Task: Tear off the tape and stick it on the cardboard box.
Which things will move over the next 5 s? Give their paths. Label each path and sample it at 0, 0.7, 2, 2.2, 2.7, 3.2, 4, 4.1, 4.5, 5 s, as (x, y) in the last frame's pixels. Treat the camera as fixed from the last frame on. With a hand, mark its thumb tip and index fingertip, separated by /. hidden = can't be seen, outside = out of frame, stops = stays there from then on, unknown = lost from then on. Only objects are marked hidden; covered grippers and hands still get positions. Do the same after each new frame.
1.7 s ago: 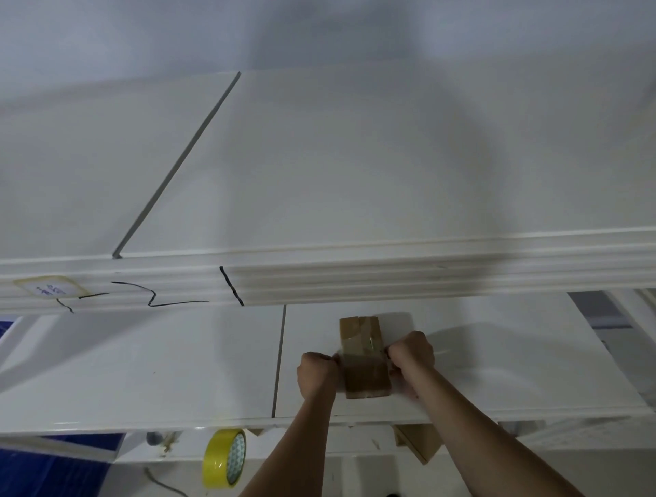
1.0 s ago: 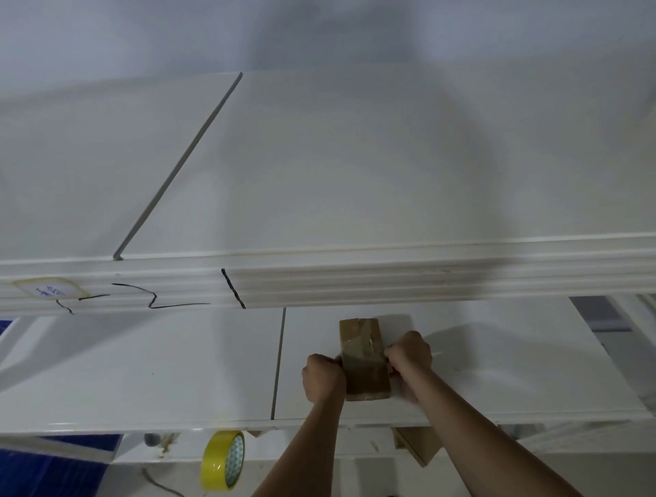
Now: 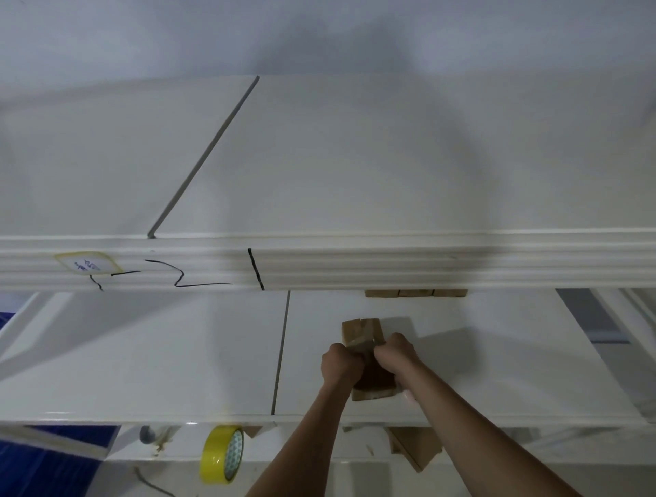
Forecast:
small brown cardboard box: (369, 359) (366, 364) (366, 364) (366, 364) (365, 364) (365, 364) (366, 363) (364, 357) (357, 341) (358, 346)
left hand: (348, 356)/(349, 360) (350, 355)/(341, 358) (352, 370)/(346, 377) (350, 369)/(345, 375) (364, 382)/(352, 377) (349, 363)/(347, 376) (349, 356)/(343, 355) (348, 351)/(342, 351) (350, 319)/(347, 328) (348, 317)/(348, 334)
right hand: (381, 350)/(384, 348) (383, 354)/(387, 353) (382, 368)/(383, 367) (383, 367)/(382, 367) (375, 384)/(373, 360) (373, 356)/(380, 368) (366, 350)/(383, 355) (367, 345)/(383, 352) (363, 310)/(364, 326) (359, 315)/(364, 328)

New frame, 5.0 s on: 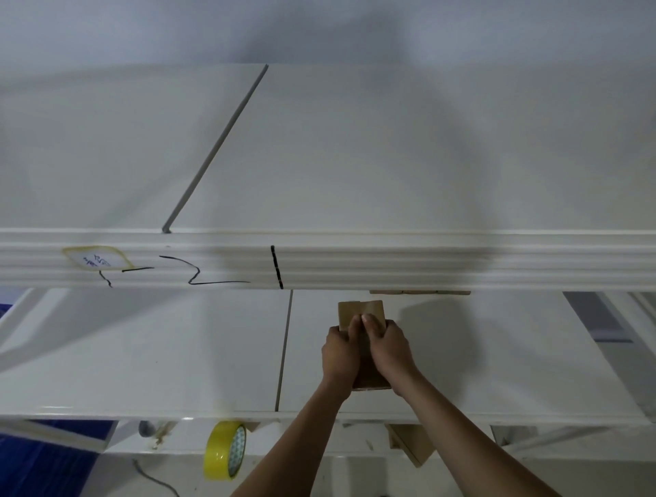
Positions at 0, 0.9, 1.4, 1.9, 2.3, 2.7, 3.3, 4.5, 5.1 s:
small brown cardboard box: (364, 343) (366, 353) (362, 345) (355, 340) (359, 342) (359, 356) (365, 358) (362, 354) (355, 368)
left hand: (355, 315)/(353, 331) (364, 350)/(362, 351) (370, 371)/(363, 358) (362, 373)/(352, 352) (341, 349)/(342, 341) (352, 360)/(355, 353) (360, 348)/(357, 350) (355, 345)/(352, 340) (317, 365)/(315, 361)
right hand: (365, 312)/(369, 326) (368, 346)/(365, 347) (363, 358)/(361, 352) (365, 341)/(359, 344) (353, 357)/(370, 338) (371, 334)/(371, 337) (374, 344)/(369, 344) (367, 339)/(364, 345) (358, 351)/(360, 366)

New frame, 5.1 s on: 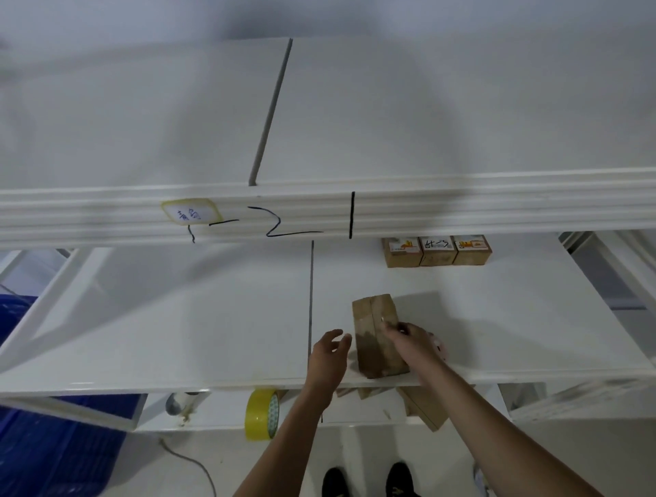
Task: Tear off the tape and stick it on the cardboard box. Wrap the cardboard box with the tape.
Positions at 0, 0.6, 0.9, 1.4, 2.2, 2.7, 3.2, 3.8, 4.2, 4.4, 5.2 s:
yellow tape roll: (261, 414) (261, 414) (261, 414) (261, 414) (260, 423) (258, 421) (261, 420) (252, 422) (235, 403) (244, 390) (330, 350)
left hand: (347, 332)/(343, 330) (313, 351)/(302, 340) (276, 375)/(261, 364) (247, 394)/(235, 387) (258, 404)/(261, 409) (256, 393)/(255, 402) (255, 400)/(262, 405) (245, 410)/(256, 410) (239, 385)/(232, 402) (253, 375)/(242, 390) (340, 335)/(334, 345)
right hand: (385, 318)/(387, 332) (353, 326)/(371, 300) (308, 352)/(323, 318) (268, 366)/(281, 335) (272, 392)/(278, 399) (253, 384)/(271, 389) (265, 389)/(265, 388) (246, 385)/(244, 398) (253, 364)/(270, 356) (275, 353)/(280, 352) (361, 332)/(363, 329)

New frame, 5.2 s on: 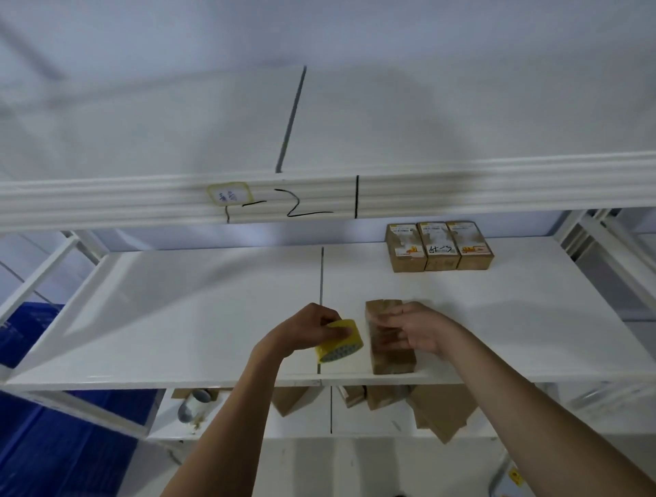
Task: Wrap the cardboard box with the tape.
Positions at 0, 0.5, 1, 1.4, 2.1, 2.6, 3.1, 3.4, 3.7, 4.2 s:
yellow tape roll: (339, 341) (372, 329) (363, 315) (354, 325) (338, 327) (342, 349) (344, 343) (338, 324) (333, 307) (339, 320)
left hand: (348, 327)/(343, 336) (371, 317)/(366, 325) (365, 295)/(360, 303) (361, 308)/(349, 317) (365, 309)/(343, 316) (371, 332)/(345, 331) (368, 324)/(347, 327) (365, 305)/(342, 310) (361, 288)/(337, 299) (365, 301)/(344, 310)
right hand: (368, 323)/(370, 323) (400, 312)/(403, 312) (397, 301)/(398, 303) (395, 307)/(398, 307) (407, 312)/(411, 313) (416, 339)/(418, 340) (414, 326)/(417, 332) (408, 306)/(412, 308) (404, 293)/(412, 294) (407, 302)/(414, 305)

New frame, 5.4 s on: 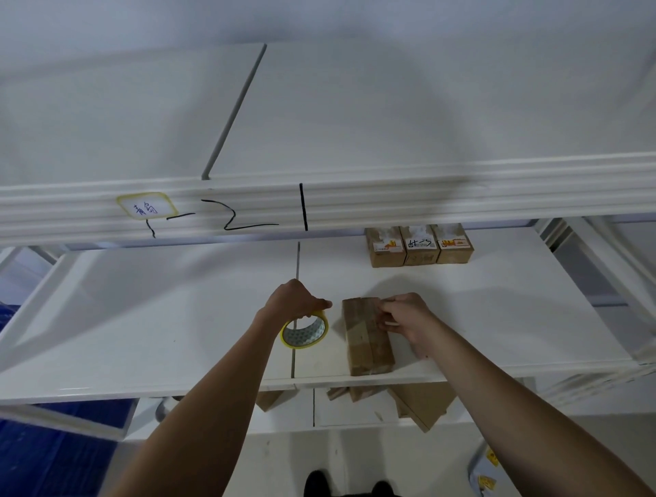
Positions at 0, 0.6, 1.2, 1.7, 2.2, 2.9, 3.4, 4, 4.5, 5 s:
yellow tape roll: (303, 327) (317, 346) (320, 347) (319, 346) (320, 346) (321, 350) (320, 350) (320, 344) stops
left hand: (328, 303)/(306, 314) (343, 320)/(319, 327) (342, 320)/(320, 325) (341, 321)/(319, 325) (342, 321)/(320, 324) (343, 325)/(320, 327) (342, 325)/(319, 328) (338, 318)/(317, 331) (331, 316)/(316, 329) (338, 315)/(323, 331)
right hand: (379, 308)/(376, 309) (387, 323)/(393, 327) (387, 321)/(392, 331) (388, 321)/(392, 333) (388, 323)/(393, 333) (386, 326)/(394, 331) (389, 325)/(389, 336) (362, 333)/(367, 330) (342, 336)/(368, 316) (346, 327)/(382, 310)

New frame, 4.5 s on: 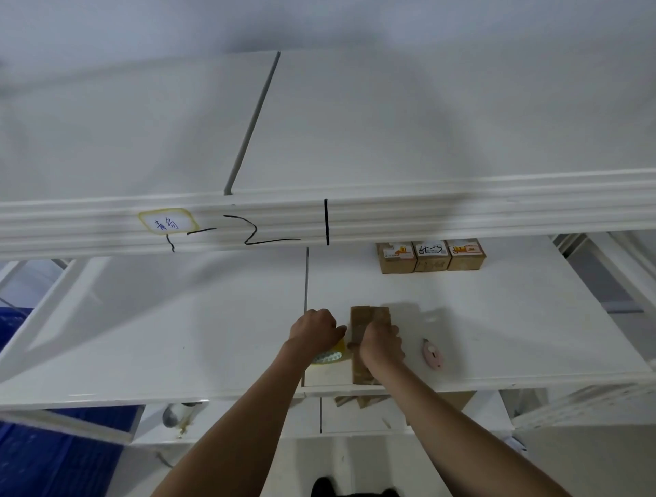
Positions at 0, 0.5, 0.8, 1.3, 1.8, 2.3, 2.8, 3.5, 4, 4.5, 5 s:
small brown cardboard box: (371, 344) (373, 344) (371, 335) (374, 330) (378, 330) (374, 326) (373, 325) (374, 331) (376, 331) (380, 322) (379, 316)
yellow tape roll: (327, 349) (330, 350) (327, 341) (332, 334) (328, 333) (324, 335) (330, 333) (327, 332) (327, 330) (316, 326) (334, 323)
left hand: (341, 324)/(327, 337) (348, 323)/(333, 339) (346, 311)/(326, 328) (352, 305)/(334, 320) (350, 309)/(333, 317) (347, 313)/(328, 322) (354, 312)/(336, 308) (347, 316)/(330, 321) (343, 313)/(319, 316) (346, 312)/(319, 313) (359, 308)/(329, 311)
right hand: (353, 345)/(379, 324) (356, 335)/(393, 318) (348, 321)/(384, 313) (353, 312)/(387, 308) (351, 317)/(392, 307) (358, 311)/(386, 300) (359, 312)/(382, 300) (356, 321)/(373, 322) (367, 320)/(378, 319) (372, 311)/(382, 308) (381, 296)/(366, 300)

